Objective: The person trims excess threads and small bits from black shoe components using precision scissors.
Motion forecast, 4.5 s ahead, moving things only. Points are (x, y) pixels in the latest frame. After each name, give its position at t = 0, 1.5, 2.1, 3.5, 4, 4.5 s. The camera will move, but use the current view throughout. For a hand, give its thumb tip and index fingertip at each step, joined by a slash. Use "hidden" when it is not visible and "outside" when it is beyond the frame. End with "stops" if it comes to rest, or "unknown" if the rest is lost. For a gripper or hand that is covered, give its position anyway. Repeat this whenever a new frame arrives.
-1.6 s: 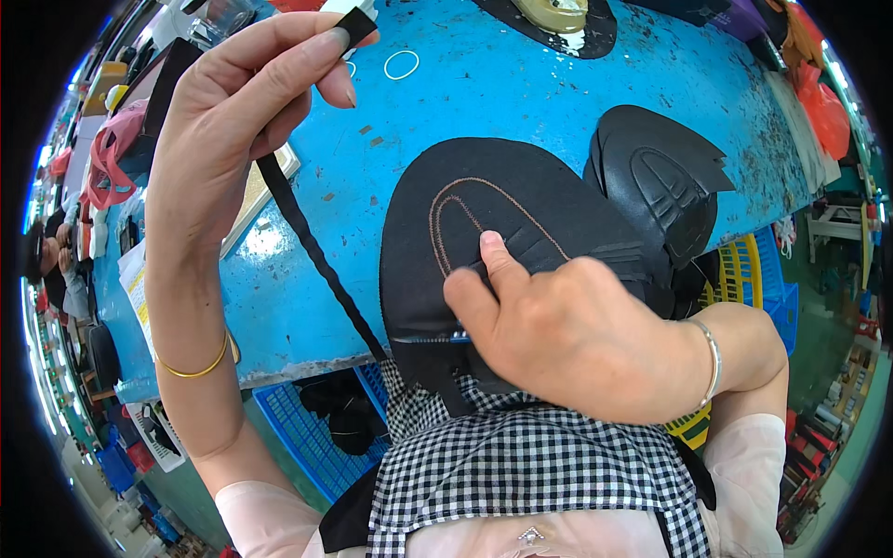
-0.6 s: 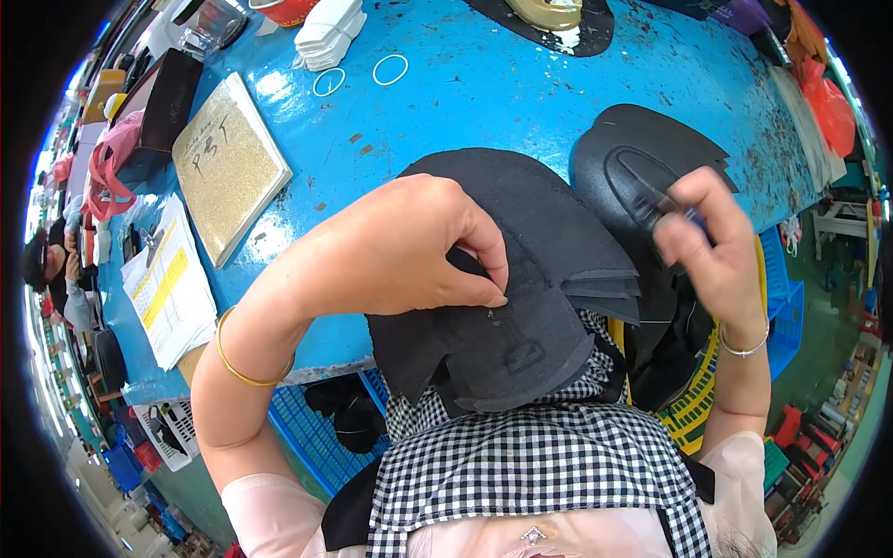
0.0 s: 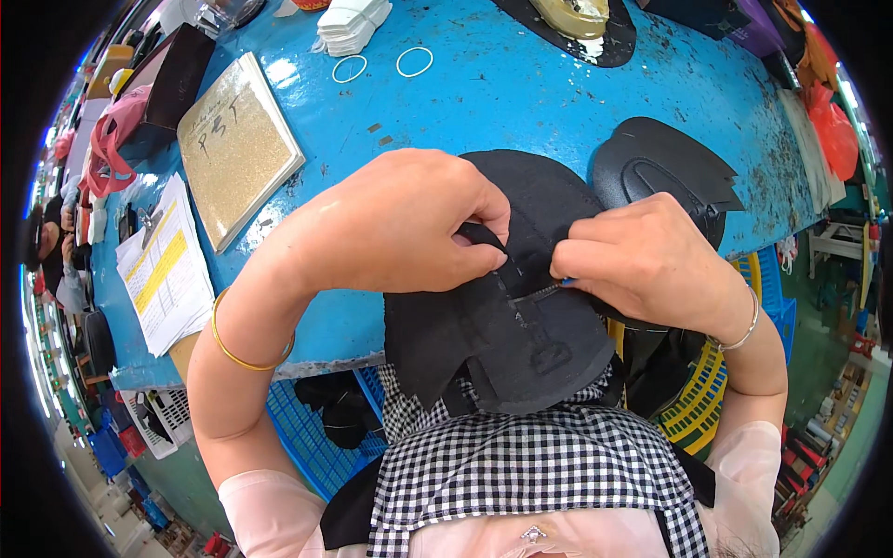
blue-handled thread snips: (553, 289) (757, 201) (572, 308) (426, 335) (469, 292) (794, 240)
long black fabric strip: (481, 237) (444, 209) (488, 259) (342, 239) (319, 216) (428, 203)
black shoe upper: (502, 276) (692, 197) (679, 194) (679, 194) (679, 194) hidden
black shoe upper: hidden (509, 278) (509, 278) (509, 278) (499, 257) (683, 191)
left hand: (482, 256)/(476, 237) (487, 258)/(483, 241) (485, 275)/(476, 250) (388, 107)/(396, 104) (272, 12)/(292, 17) (478, 254)/(460, 239)
right hand: (573, 286)/(581, 272) (750, 199)/(741, 191) (592, 298)/(593, 283) (486, 329)/(479, 276) (521, 283)/(531, 240) (785, 239)/(774, 225)

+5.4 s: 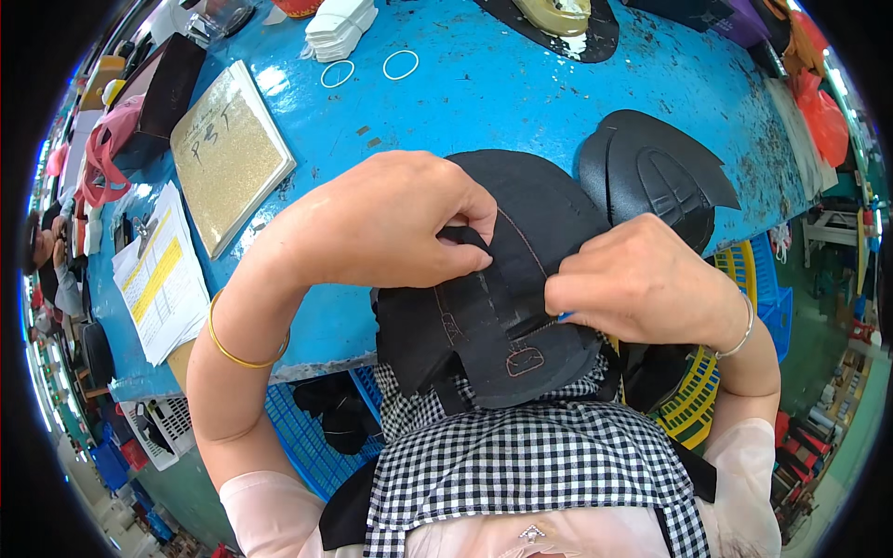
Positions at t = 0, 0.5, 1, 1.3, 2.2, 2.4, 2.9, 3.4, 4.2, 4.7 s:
blue-handled thread snips: (553, 322) (546, 249) (468, 324) (442, 334) (773, 198) (724, 196) (567, 314) (558, 237) (440, 312) (764, 185)
long black fabric strip: (465, 237) (462, 230) (444, 172) (324, 232) (482, 253) (488, 258) (486, 241) (479, 235) (305, 233) (428, 182)
black shoe upper: hidden hidden hidden hidden (508, 270) (508, 270) (508, 270) (508, 270) (508, 270) (704, 197)
left hand: (477, 260)/(455, 239) (467, 247)/(456, 234) (468, 194)/(460, 194) (394, 94)/(397, 105) (504, 291)/(497, 276) (504, 289)/(495, 274) (492, 255)/(485, 235) (474, 247)/(471, 229) (290, 46)/(321, 24) (474, 220)/(465, 214)
right hand: (570, 310)/(572, 299) (541, 269)/(564, 236) (518, 314)/(521, 291) (495, 316)/(480, 270) (764, 207)/(753, 191) (721, 211)/(713, 188) (573, 313)/(579, 297) (558, 254)/(575, 227) (495, 316)/(494, 281) (761, 196)/(746, 177)

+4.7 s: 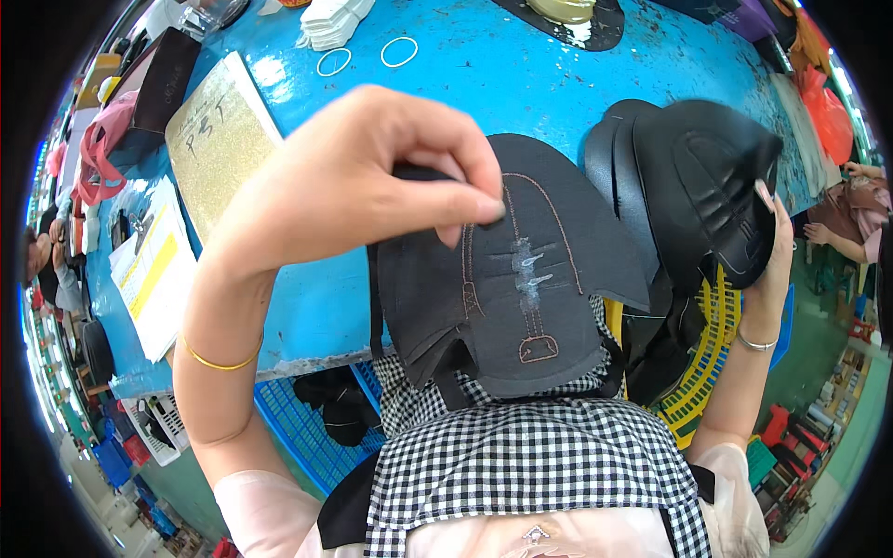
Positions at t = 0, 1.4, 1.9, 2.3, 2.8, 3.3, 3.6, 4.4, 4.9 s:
blue-handled thread snips: (770, 179) (547, 262) (573, 220) (430, 313) (737, 191) (663, 176) (705, 157) (548, 294) (544, 277)
long black fabric strip: (421, 174) (509, 226) (503, 210) (366, 292) (260, 340) (167, 164) (459, 246) (485, 263) (469, 234)
black shoe upper: (709, 188) (685, 171) (685, 171) (685, 171) hidden hidden hidden hidden hidden
black shoe upper: (519, 262) (519, 262) (519, 262) (519, 262) (673, 187) (676, 171) (658, 147) stops
left hand: (470, 214)/(461, 208) (495, 230)/(481, 219) (483, 224)/(473, 216) (370, 154)/(385, 151) (182, 251)/(183, 240) unknown
right hand: (767, 190)/(752, 170) (570, 272)/(578, 256) (553, 232)/(578, 207) (490, 308)/(490, 263) (730, 187)/(715, 184) (663, 187)/(660, 179) (693, 163)/(678, 150) (569, 294)/(561, 274) (567, 273)/(566, 255)

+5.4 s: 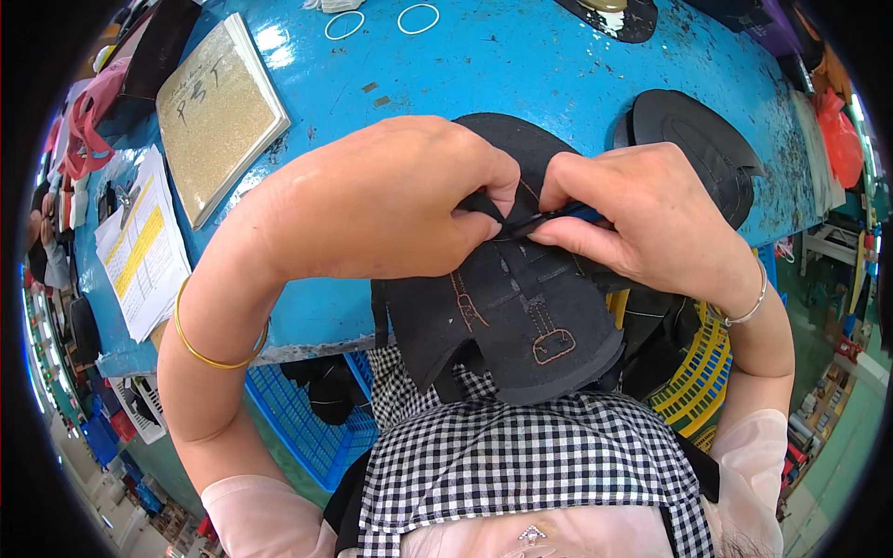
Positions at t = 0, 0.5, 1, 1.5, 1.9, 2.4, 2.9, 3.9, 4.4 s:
blue-handled thread snips: (555, 216) (557, 216) (553, 279) (467, 284) (796, 184) (700, 177) (569, 305) (562, 227) (575, 219)
long black fabric strip: (481, 206) (472, 199) (440, 147) (297, 257) (485, 244) (502, 262) (516, 257) (501, 210) (494, 202)
black shoe upper: (511, 262) (511, 262) (511, 262) (495, 239) (685, 164) stops
left hand: (473, 223)/(482, 205) (466, 221)/(475, 206) (473, 185)/(459, 188) (340, 18)/(360, 38) (511, 292)/(511, 277) (527, 305)/(525, 291) (527, 284)/(516, 259) (494, 227)/(499, 209) (493, 222)/(491, 205)
right hand: (544, 245)/(570, 209) (548, 240)/(568, 207) (578, 282)/(575, 250) (507, 274)/(520, 262) (791, 195)/(779, 177) (691, 190)/(682, 175) (590, 303)/(593, 288) (553, 241)/(575, 216) (558, 239)/(580, 213)

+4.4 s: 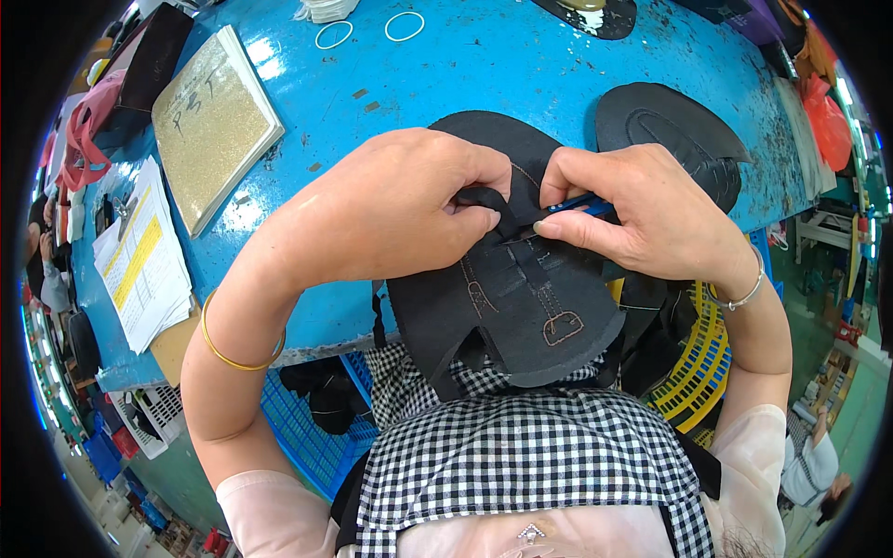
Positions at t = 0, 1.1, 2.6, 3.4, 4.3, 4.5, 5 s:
blue-handled thread snips: (561, 211) (770, 170) (556, 207) (444, 307) (564, 267) (551, 279) (540, 228)
long black fabric strip: (481, 198) (430, 178) (484, 204) (310, 229) (483, 222) (476, 208) (477, 202)
black shoe upper: (513, 251) (689, 159) (668, 139) (668, 139) hidden hidden hidden
left hand: (482, 217)/(479, 201) (497, 224)/(482, 208) (471, 218)/(474, 202) (369, 33)/(405, 34) (490, 236)/(480, 214) (476, 233)/(462, 209) (474, 214)/(465, 202)
right hand: (545, 230)/(567, 205) (748, 161)/(738, 159) (559, 222)/(577, 195) (502, 283)/(504, 260) (590, 257)/(595, 241) (574, 270)/(583, 258) (551, 231)/(560, 212)

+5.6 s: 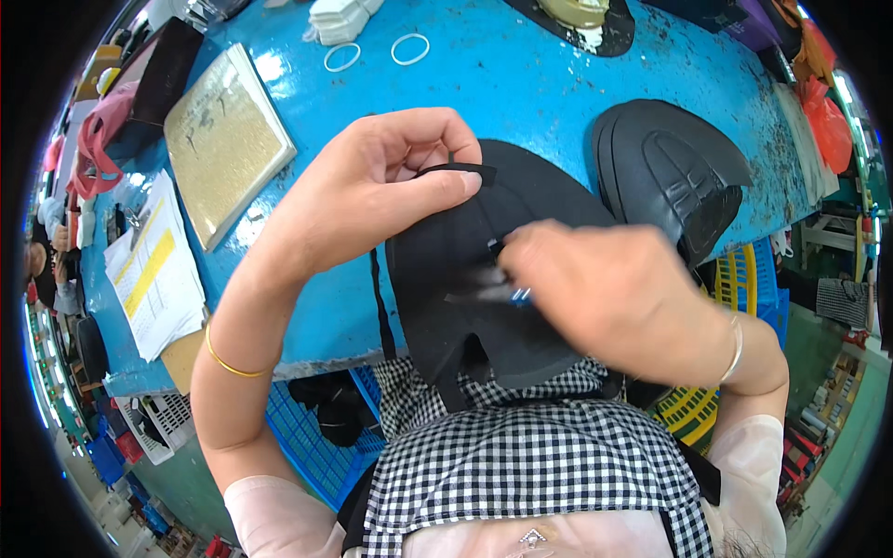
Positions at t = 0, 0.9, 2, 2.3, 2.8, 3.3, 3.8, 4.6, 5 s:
blue-handled thread snips: (500, 287) (789, 197) (562, 233) (562, 226) (564, 223) (488, 295) (726, 173) (561, 300) (552, 264)
long black fabric strip: (453, 170) (502, 249) (482, 218) (481, 213) (481, 208) (459, 135) (360, 267) (487, 232) (495, 222)
black shoe upper: hidden (512, 262) (512, 262) (512, 262) (512, 262) (512, 262) (650, 150) (677, 169) (677, 169)
left hand: (477, 189)/(467, 184) (521, 282)/(514, 270) (475, 232)/(469, 223) (480, 230)/(479, 219) (483, 229)/(488, 214) (464, 147)/(467, 142) (477, 165)/(467, 160) (499, 254)/(484, 231) (495, 236)/(486, 216)
right hand: (541, 294)/(534, 251) (780, 199)/(763, 185) (556, 251)/(573, 218) (548, 242)/(570, 214) (551, 239)/(573, 213) (529, 291)/(537, 270) (680, 190)/(676, 167) (578, 297)/(585, 281) (567, 258)/(577, 246)

